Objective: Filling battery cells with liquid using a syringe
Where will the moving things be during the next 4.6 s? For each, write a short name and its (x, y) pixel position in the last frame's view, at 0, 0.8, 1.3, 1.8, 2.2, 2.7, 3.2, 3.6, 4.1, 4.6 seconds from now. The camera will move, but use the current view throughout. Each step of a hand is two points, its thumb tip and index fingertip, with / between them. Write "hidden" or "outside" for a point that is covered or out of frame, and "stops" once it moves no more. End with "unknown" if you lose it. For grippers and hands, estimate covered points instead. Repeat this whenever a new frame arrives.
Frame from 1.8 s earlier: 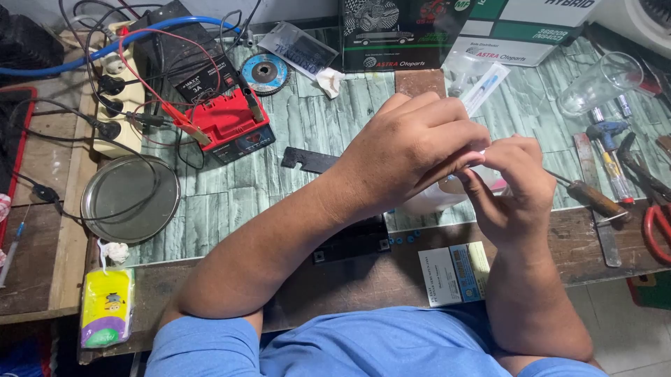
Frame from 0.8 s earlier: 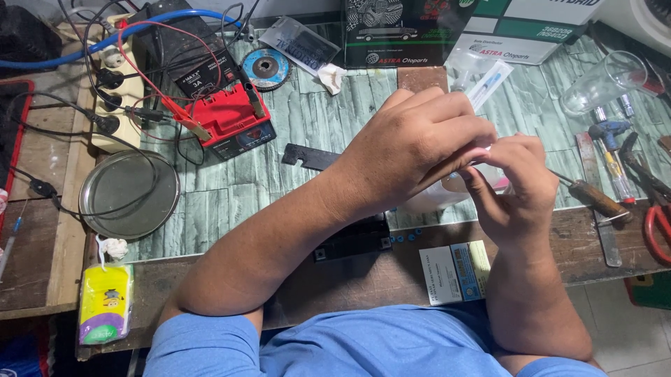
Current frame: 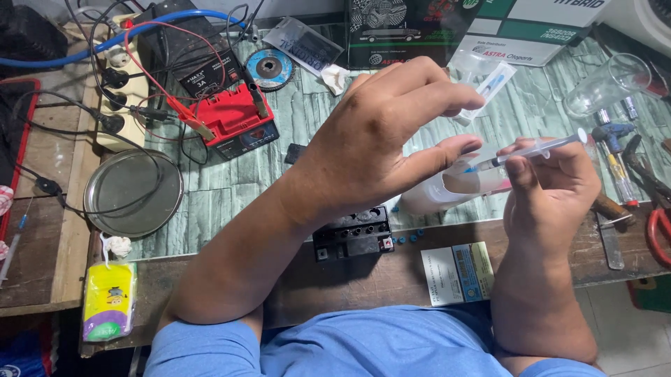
clear syringe with blue needle hub: (527, 152) (544, 146) (566, 153) (484, 218) (444, 215) (439, 212) (432, 210) (424, 211) stops
left hand: (477, 145)/(480, 102) (375, 198)/(371, 199) (374, 203)/(374, 207) (371, 194)/(378, 204) (370, 199)/(378, 204) (369, 197)/(377, 204) (368, 196)/(378, 205) stops
right hand: (513, 164)/(538, 156) (520, 150)/(602, 125) (552, 150)/(639, 138) (472, 225)/(544, 218) (433, 225)/(481, 210) (429, 223)/(475, 208) (423, 220)/(462, 206) (414, 219)/(451, 195) stops

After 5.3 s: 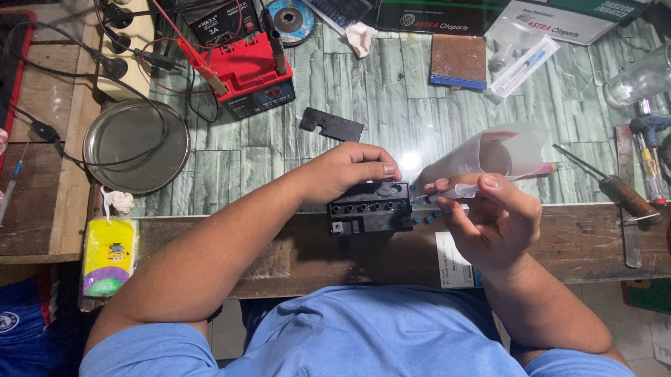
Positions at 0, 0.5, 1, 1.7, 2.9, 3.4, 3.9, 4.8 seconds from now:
clear syringe with blue needle hub: (452, 193) (469, 193) (473, 197) (454, 198) (451, 199) (451, 198) (451, 197) (431, 267)
left hand: (397, 168)/(402, 178) (392, 170)/(400, 180) (391, 170)/(399, 180) (392, 170)/(400, 180) (393, 168)/(400, 181) (392, 168)/(401, 179) (390, 167)/(401, 178) (409, 275)/(411, 250)
right hand: (439, 198)/(487, 178) (465, 198)/(515, 190) (466, 204)/(525, 194) (454, 203)/(499, 196) (453, 204)/(497, 196) (452, 204)/(493, 196) (453, 205)/(494, 196) (433, 294)/(434, 288)

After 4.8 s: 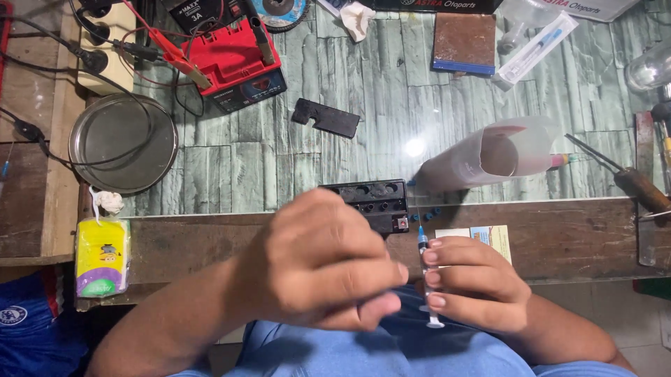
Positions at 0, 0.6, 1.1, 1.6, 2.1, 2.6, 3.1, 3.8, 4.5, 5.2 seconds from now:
clear syringe with blue needle hub: (428, 274) (400, 257) (399, 258) (400, 255) (400, 253) (401, 253) (439, 257) (471, 256) (492, 224) (479, 276)
left hand: (397, 301)/(400, 270) (393, 315)/(406, 319) (393, 308)/(404, 311) (394, 306)/(405, 309) (403, 308)/(403, 310) (402, 308)/(407, 312) (430, 362)/(438, 321) (478, 321)/(486, 279) (492, 280)/(493, 244) (479, 346)/(475, 322)
right hand: (430, 302)/(431, 298) (425, 303)/(405, 296) (417, 303)/(405, 295) (419, 298)/(405, 290) (418, 295)/(405, 287) (420, 293)/(406, 287) (448, 310)/(443, 293) (468, 294)/(476, 278) (481, 253)/(494, 248) (477, 324)/(484, 321)

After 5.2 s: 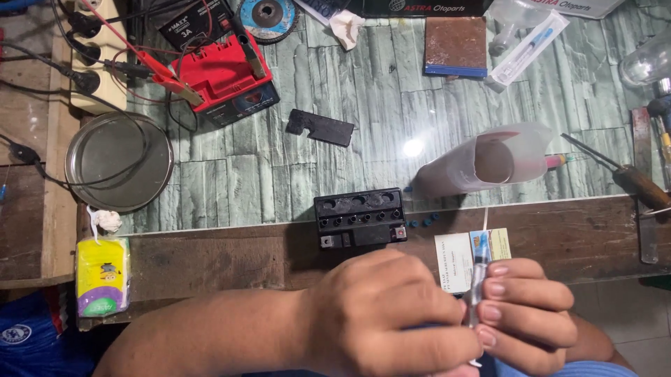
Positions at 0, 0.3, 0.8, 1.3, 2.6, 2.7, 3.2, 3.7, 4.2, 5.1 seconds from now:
clear syringe with blue needle hub: (477, 288) (402, 302) (429, 280) (408, 280) (396, 274) (399, 276) (391, 263) (370, 243) (368, 236) (366, 239)
small black battery with open cells: (360, 219) (360, 219) (356, 220) (358, 235) (358, 234) (358, 231) (358, 222) stops
left hand: (477, 364)/(473, 339) (373, 375)/(376, 332) (352, 258)/(352, 184) (366, 298)/(336, 197) (357, 288)/(339, 161) (360, 282)/(335, 154) (366, 279)/(332, 145) (361, 269)/(330, 140) (361, 275)/(331, 140) (361, 269)/(333, 151)
right hand: (477, 334)/(484, 331) (411, 334)/(407, 330) (420, 294)/(434, 305) (398, 294)/(406, 309) (396, 291)/(404, 299) (398, 291)/(407, 300) (392, 281)/(397, 282) (377, 269)/(372, 261) (376, 264)/(371, 252) (376, 273)/(370, 262)

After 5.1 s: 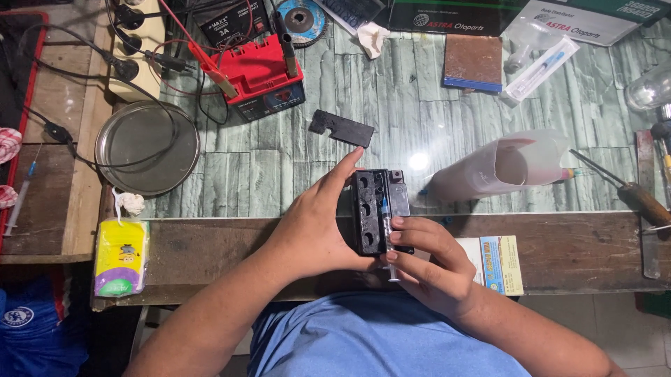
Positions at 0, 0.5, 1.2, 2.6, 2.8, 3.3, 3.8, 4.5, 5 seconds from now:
clear syringe with blue needle hub: (387, 232) (391, 234) (403, 273) (411, 296) (411, 297) (409, 296) (409, 294) (408, 289) (408, 287)
small black battery with open cells: (381, 212) (382, 212) (388, 244) (396, 266) stops
left hand: (380, 263)/(360, 148) (383, 269)/(363, 147) (392, 308)/(370, 177) (398, 328)/(377, 197) (401, 332)/(381, 200) (400, 338)/(384, 202) (403, 341)/(388, 203) (403, 334)/(388, 207) (404, 337)/(384, 203)
right hand: (396, 265)/(391, 254) (402, 263)/(395, 251) (408, 299)/(409, 295) (409, 311)/(416, 318) (411, 314)/(415, 317) (406, 316)/(413, 317) (406, 315)/(411, 318) (404, 314)/(409, 312) (403, 312)/(407, 308)

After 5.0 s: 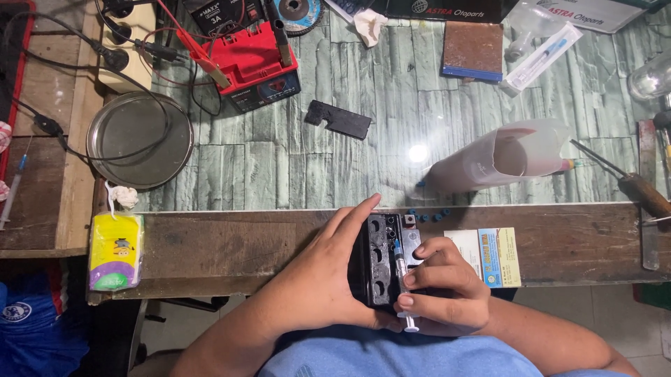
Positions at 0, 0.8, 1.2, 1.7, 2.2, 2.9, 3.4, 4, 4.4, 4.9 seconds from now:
left hand: (398, 331)/(379, 196) (385, 327)/(383, 206) (388, 327)/(385, 208) (390, 338)/(383, 201) (400, 345)/(397, 250) (411, 337)/(416, 330) (401, 330)/(411, 330) (412, 338)/(421, 331) (415, 340)/(422, 336) (413, 344)/(423, 341)
right hand: (398, 306)/(402, 302) (400, 311)/(403, 308) (400, 308)/(403, 306) (398, 316)/(402, 309) (400, 317)/(403, 309) (407, 318)/(401, 309) (407, 309)/(402, 309) (408, 322)/(401, 309) (405, 309)/(402, 311) (408, 317)/(400, 311)

